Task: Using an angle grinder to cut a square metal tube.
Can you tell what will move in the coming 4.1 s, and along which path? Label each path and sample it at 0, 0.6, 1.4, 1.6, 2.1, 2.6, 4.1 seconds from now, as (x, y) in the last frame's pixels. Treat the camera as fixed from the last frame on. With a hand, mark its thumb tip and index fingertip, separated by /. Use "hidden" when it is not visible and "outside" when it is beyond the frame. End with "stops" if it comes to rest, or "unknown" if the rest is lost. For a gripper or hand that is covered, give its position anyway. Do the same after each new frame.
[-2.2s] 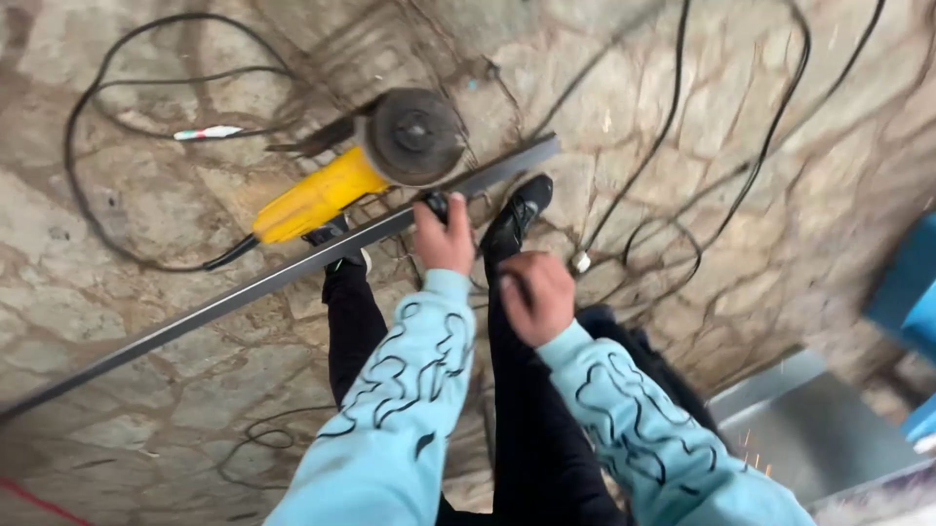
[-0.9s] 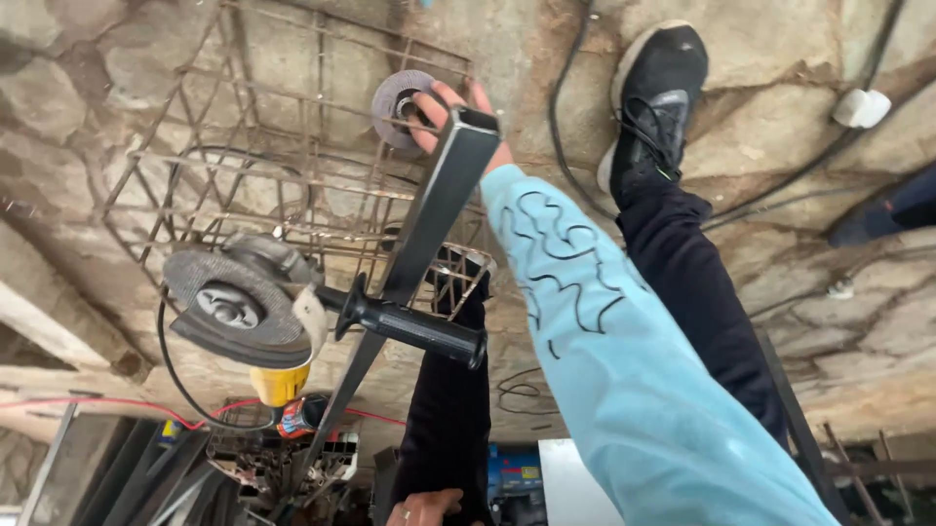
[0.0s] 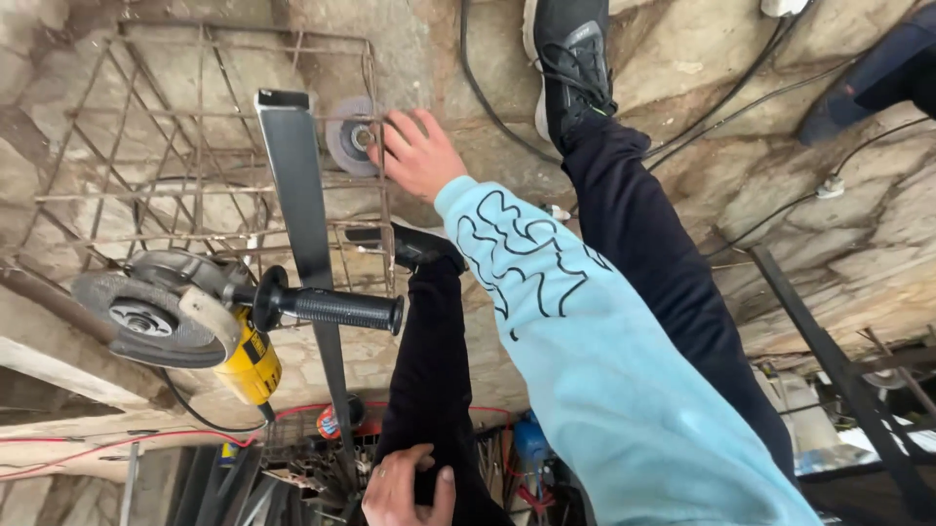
yellow angle grinder: (212, 324) (212, 324) (212, 324) (212, 324) (212, 324) (190, 246) outside
gray flap disc with red label: (358, 137) (443, 222) (369, 294) (321, 271) (307, 274) (284, 270) hidden
dark worn cutting disc: (142, 314) (142, 314) (142, 314) (142, 314) (142, 314) (142, 314) outside
round grinder lock nut: (140, 320) (140, 320) (140, 320) (140, 320) (140, 320) (140, 320) outside
left hand: (442, 464)/(425, 443) (438, 377)/(421, 359) (369, 272)/(374, 258) (327, 267)/(323, 254) (306, 294)/(272, 288) (247, 258)/(187, 242) outside
right hand: (392, 158)/(378, 142) (452, 234)/(457, 217) (363, 346)/(323, 299) (356, 327)/(309, 295) (367, 320)/(325, 276) (353, 331)/(313, 292) outside

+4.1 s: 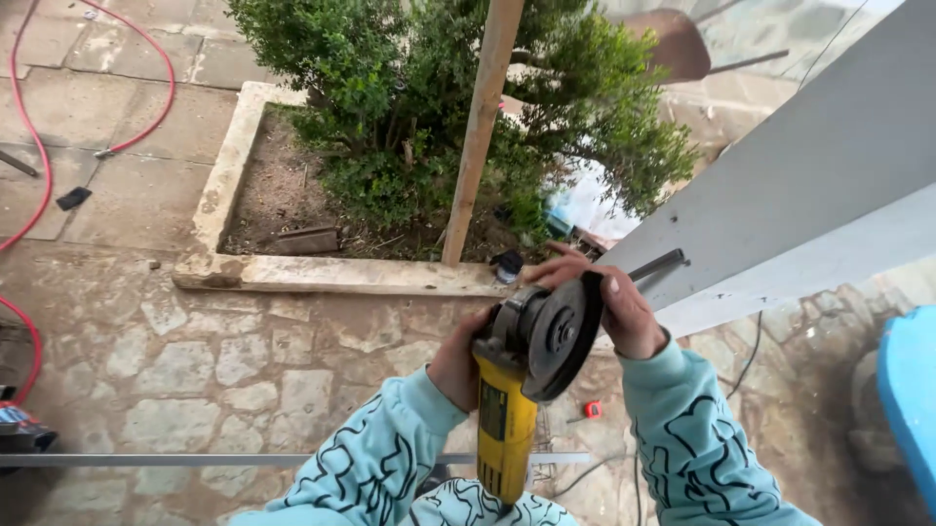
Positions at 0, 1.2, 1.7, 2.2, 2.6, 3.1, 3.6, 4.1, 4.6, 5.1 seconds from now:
yellow angle grinder: (512, 383) (453, 310) (463, 318) (444, 320) (473, 353) (472, 379) (482, 358) (474, 314) (491, 393) (485, 400)
dark worn cutting disc: (562, 335) (495, 263) (485, 267) (480, 278) (492, 300) (505, 333) (492, 294) (498, 280) (505, 336) (472, 324)
round grinder lock nut: (563, 333) hidden hidden hidden hidden hidden hidden hidden (522, 346) (503, 344)
left hand: (482, 313)/(525, 317) (434, 298)/(444, 242) (430, 309)/(462, 251) (414, 304)/(449, 251) (436, 339)/(480, 284) (461, 354)/(488, 311) (476, 353)/(476, 296) (442, 322)/(467, 265) (440, 337)/(500, 342) (430, 336)/(516, 343)
right hand: (610, 278)/(549, 282) (562, 214)/(579, 114) (479, 257)/(555, 179) (426, 312)/(479, 205) (499, 286)/(500, 237) (532, 293)/(519, 278) (633, 328)/(635, 251) (651, 317)/(647, 266) (496, 345)/(508, 284) (486, 365)/(497, 308)

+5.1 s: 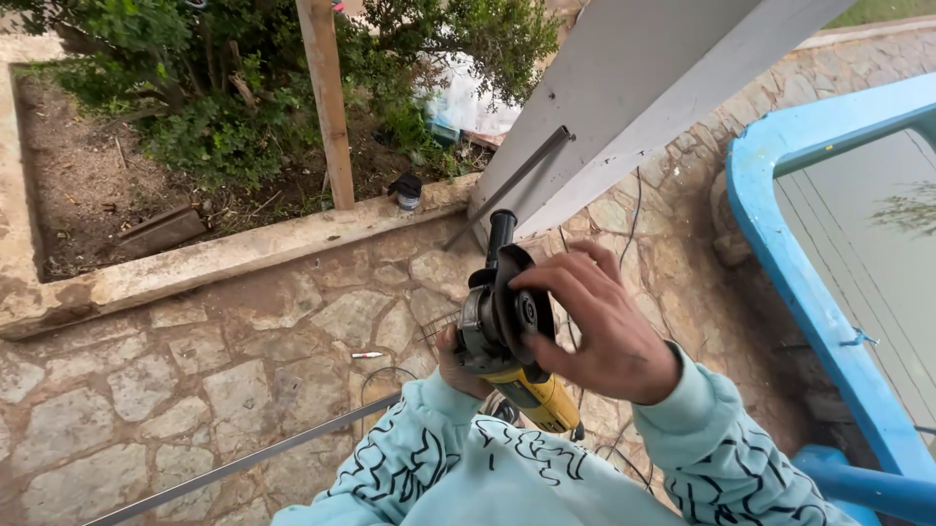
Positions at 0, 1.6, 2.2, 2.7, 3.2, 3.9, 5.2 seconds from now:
yellow angle grinder: (515, 365) (529, 399) (467, 522) (468, 463) (469, 416) (481, 384) (504, 331)
gray flap disc with red label: hidden hidden (487, 397) (487, 397) (487, 397) (527, 359) (493, 275)
dark worn cutting disc: (525, 307) (491, 320) (595, 306) (508, 303) (412, 340) stops
left hand: (439, 330)/(517, 301) (469, 329)/(516, 317) (425, 436)/(456, 414) unknown
right hand: (537, 338)/(530, 280) (506, 391)/(494, 276) (575, 380)/(575, 363) (493, 377)/(508, 349) (505, 344)/(507, 334) (536, 367)/(542, 366) (524, 286)/(501, 261)

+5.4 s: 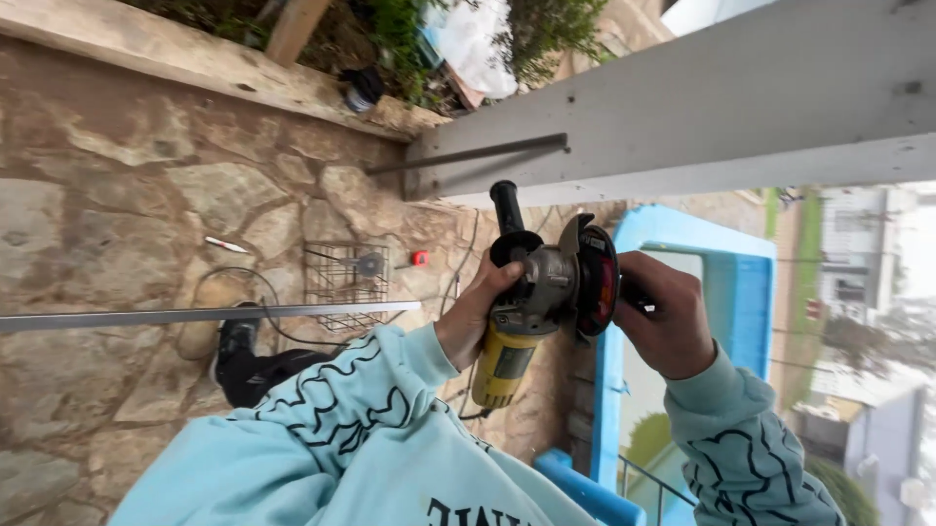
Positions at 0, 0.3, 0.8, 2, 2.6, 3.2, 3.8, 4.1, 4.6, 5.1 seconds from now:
yellow angle grinder: (521, 319) (529, 319) (528, 335) (521, 326) (539, 337) stops
gray flap disc with red label: (598, 281) (607, 286) (590, 292) (574, 272) (604, 286) (610, 293) (608, 296) (606, 300) (599, 294) (603, 290)
round grinder lock nut: (641, 301) (647, 306) (645, 300) (580, 273) (614, 285) (628, 293) hidden hidden hidden hidden
left hand: (509, 264)/(532, 246) (522, 266)/(541, 247) (498, 270)/(552, 289) (486, 260)/(548, 284) (512, 267)/(569, 292) (514, 277)/(568, 267) (514, 278)/(574, 281) (515, 281)/(571, 263) (515, 282)/(568, 256) (516, 282)/(565, 254)
right hand: (601, 301)/(597, 265) (609, 304)/(611, 277) (615, 303)/(620, 280) (584, 291)/(582, 259) (611, 308)/(620, 259) (624, 309)/(623, 277) (624, 315)/(632, 274) (635, 316)/(632, 277) (601, 376)/(625, 251) (604, 340)/(624, 255)

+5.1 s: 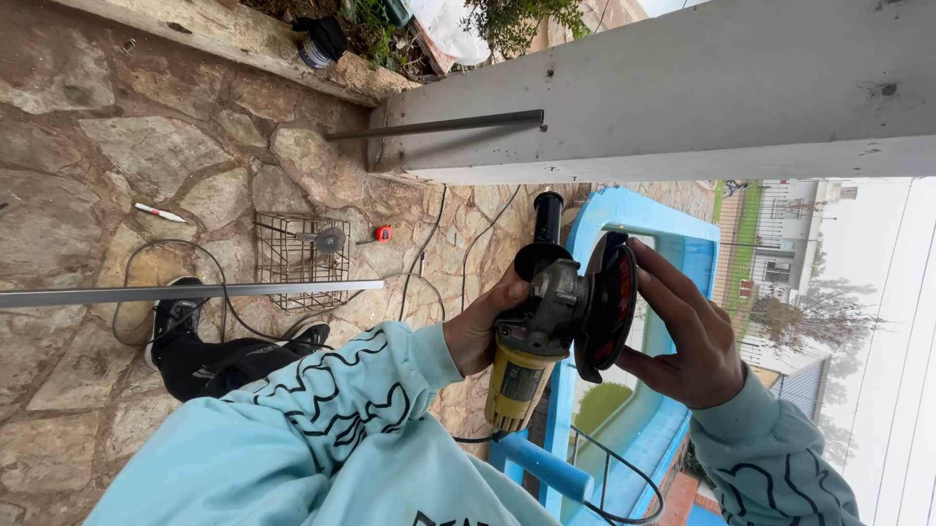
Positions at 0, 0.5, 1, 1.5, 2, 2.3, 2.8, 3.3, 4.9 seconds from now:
yellow angle grinder: (532, 342) (528, 343) (535, 348) (542, 348) (551, 355) (547, 351) (544, 372) (541, 368) (565, 432)
gray flap disc with red label: (614, 305) (605, 307) (613, 317) (623, 319) (634, 338) (627, 331) (626, 349) (622, 347) (576, 392)
left hand: (519, 286)/(561, 254) (510, 278)/(558, 256) (518, 282)/(569, 274) (533, 287)/(574, 262) (545, 309)/(577, 275) (545, 305)/(569, 272) (539, 319)/(583, 290) (539, 319)/(573, 288) (581, 488)/(594, 453)
right hand: (598, 349)/(638, 270) (615, 333)/(640, 284) (631, 330)/(639, 302) (614, 331)/(643, 293) (622, 330)/(634, 312) (625, 348)/(634, 325) (615, 352)/(636, 319) (645, 355)/(636, 327) (537, 444)/(530, 407)

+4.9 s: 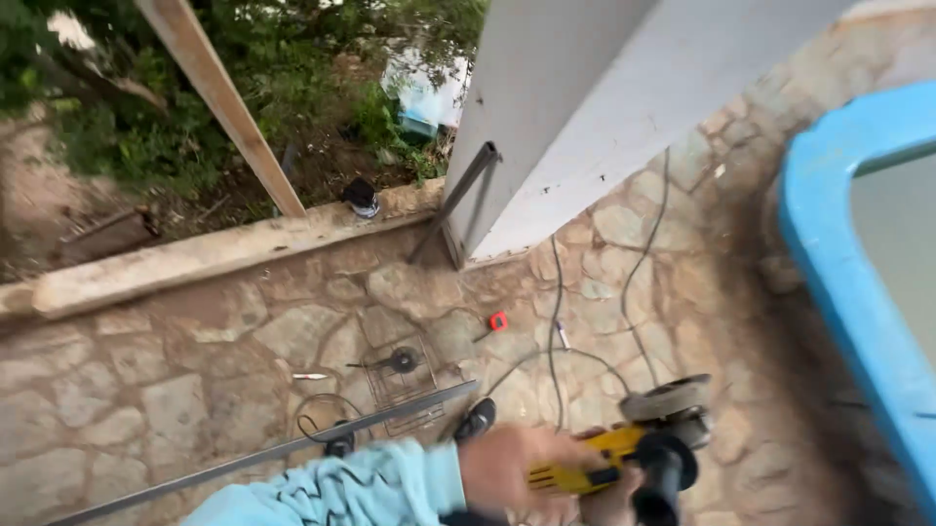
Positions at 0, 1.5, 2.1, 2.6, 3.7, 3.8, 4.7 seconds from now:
yellow angle grinder: (617, 446) (666, 488) outside (687, 494) outside outside (697, 522)
gray flap disc with red label: (668, 390) (727, 433) (789, 508) (729, 439) outside outside (662, 480)
round grinder lock nut: hidden (728, 429) (792, 504) (729, 434) hidden hidden hidden
shorter square metal tube: (455, 200) (356, 90) (325, 106) (528, 69) (452, 401) (460, 432) (556, 450)
left hand: (562, 508)/(593, 461) (475, 43)/outside outside (613, 158)/(603, 142) (621, 476)/(623, 448) (635, 484)/(634, 449) (617, 439)/(625, 414)
right hand: (634, 471)/(620, 429) outside/(661, 518) outside/(715, 525) (712, 521)/(679, 465) outside outside outside/(728, 501)

